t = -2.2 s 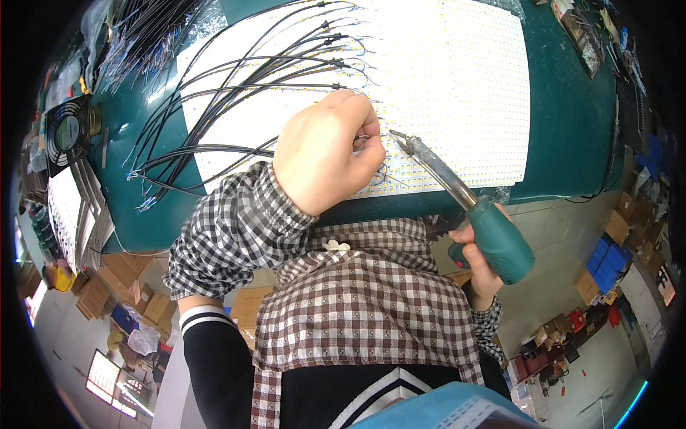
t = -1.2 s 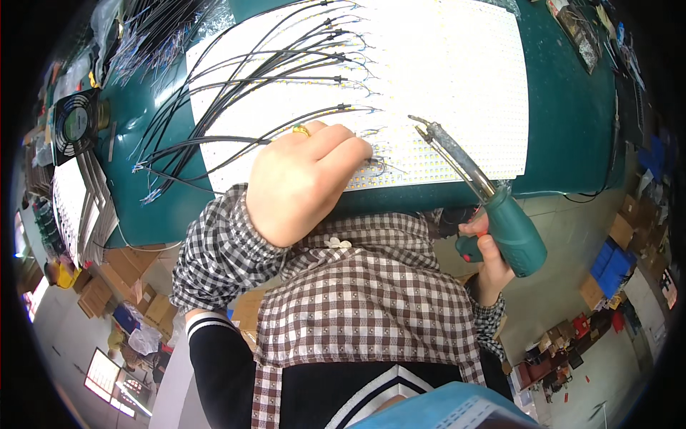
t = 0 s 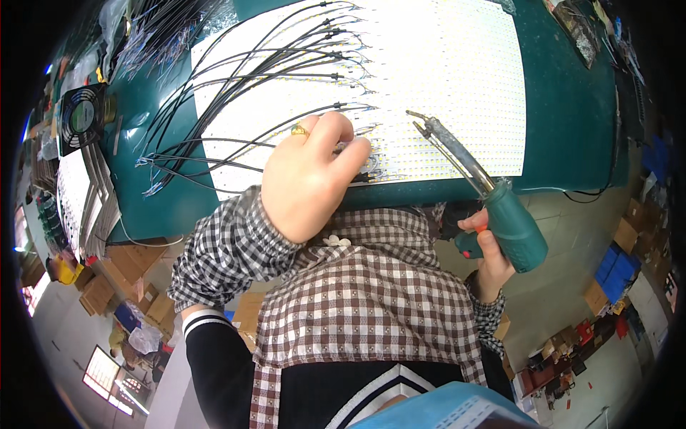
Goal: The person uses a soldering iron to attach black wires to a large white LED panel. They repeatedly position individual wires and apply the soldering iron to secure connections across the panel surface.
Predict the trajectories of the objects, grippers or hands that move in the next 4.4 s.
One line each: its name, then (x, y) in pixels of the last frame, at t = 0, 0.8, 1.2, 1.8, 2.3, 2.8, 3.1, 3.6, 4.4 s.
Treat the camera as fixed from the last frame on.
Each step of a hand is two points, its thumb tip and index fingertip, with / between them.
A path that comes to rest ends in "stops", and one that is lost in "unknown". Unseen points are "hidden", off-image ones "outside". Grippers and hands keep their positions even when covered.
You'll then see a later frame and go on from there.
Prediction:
green-handled soldering gun: (497, 202) (494, 211) (488, 214) (482, 218) (478, 217) (475, 216) (479, 217) (494, 212) (498, 213)
black wire with thin leads: (247, 166) (247, 166) (247, 166) (247, 166) (247, 166) (247, 166) (247, 166) (259, 156) (254, 165)
black wire with thin leads: (247, 168) (247, 168) (247, 168) (247, 168) (247, 168) (247, 168) (247, 168) (259, 159) (253, 165)
left hand: (350, 159)/(360, 147) (365, 142)/(362, 139) (368, 140)/(363, 136) (368, 139)/(362, 139) (370, 140)/(363, 138) (369, 139)/(362, 137) (370, 138)/(363, 136) (356, 196)/(364, 181) (359, 153)/(375, 143)
right hand: (482, 228)/(480, 209) (476, 238)/(487, 202) (466, 242)/(488, 201) (455, 250)/(473, 211) (454, 249)/(478, 203) (451, 247)/(468, 209) (454, 247)/(469, 210) (473, 241)/(475, 220) (482, 238)/(479, 223)

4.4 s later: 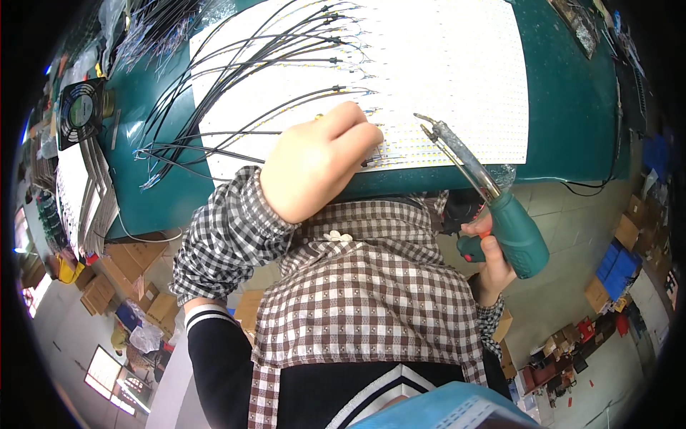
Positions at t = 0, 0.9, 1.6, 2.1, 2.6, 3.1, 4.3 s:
green-handled soldering gun: (502, 208) (502, 210) (502, 211) (502, 212) (502, 213) (495, 219) (476, 220)
left hand: (360, 147)/(377, 136) (364, 147)/(367, 143) (371, 149)/(375, 142) (375, 149)/(376, 142) (369, 145)/(373, 140) stops
right hand: (486, 233)/(482, 219) (487, 236)/(486, 211) (480, 240)/(499, 201) (486, 238)/(488, 211) (487, 238)/(488, 210) (473, 248)/(496, 206) (451, 250)/(473, 209)

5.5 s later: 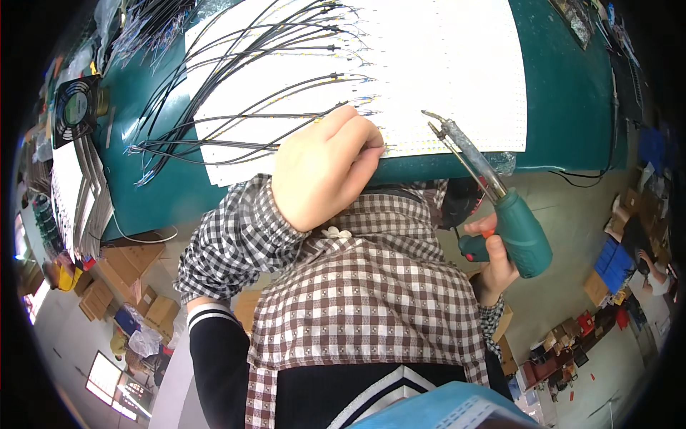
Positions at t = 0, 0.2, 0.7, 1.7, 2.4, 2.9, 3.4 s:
green-handled soldering gun: (507, 206) (507, 206) (492, 214) (479, 220) (475, 219) (488, 219) (581, 121)
left hand: (368, 151)/(370, 143) (368, 149)/(367, 144) (367, 147)/(366, 142) (369, 145)/(368, 142) (368, 144)/(367, 141) (369, 144)/(369, 141) (263, 161)/(256, 132)
right hand: (492, 235)/(489, 214) (491, 234)/(490, 207) (470, 245)/(492, 204) (452, 252)/(473, 211) (451, 249)/(472, 209) (465, 251)/(482, 209) (587, 146)/(565, 112)

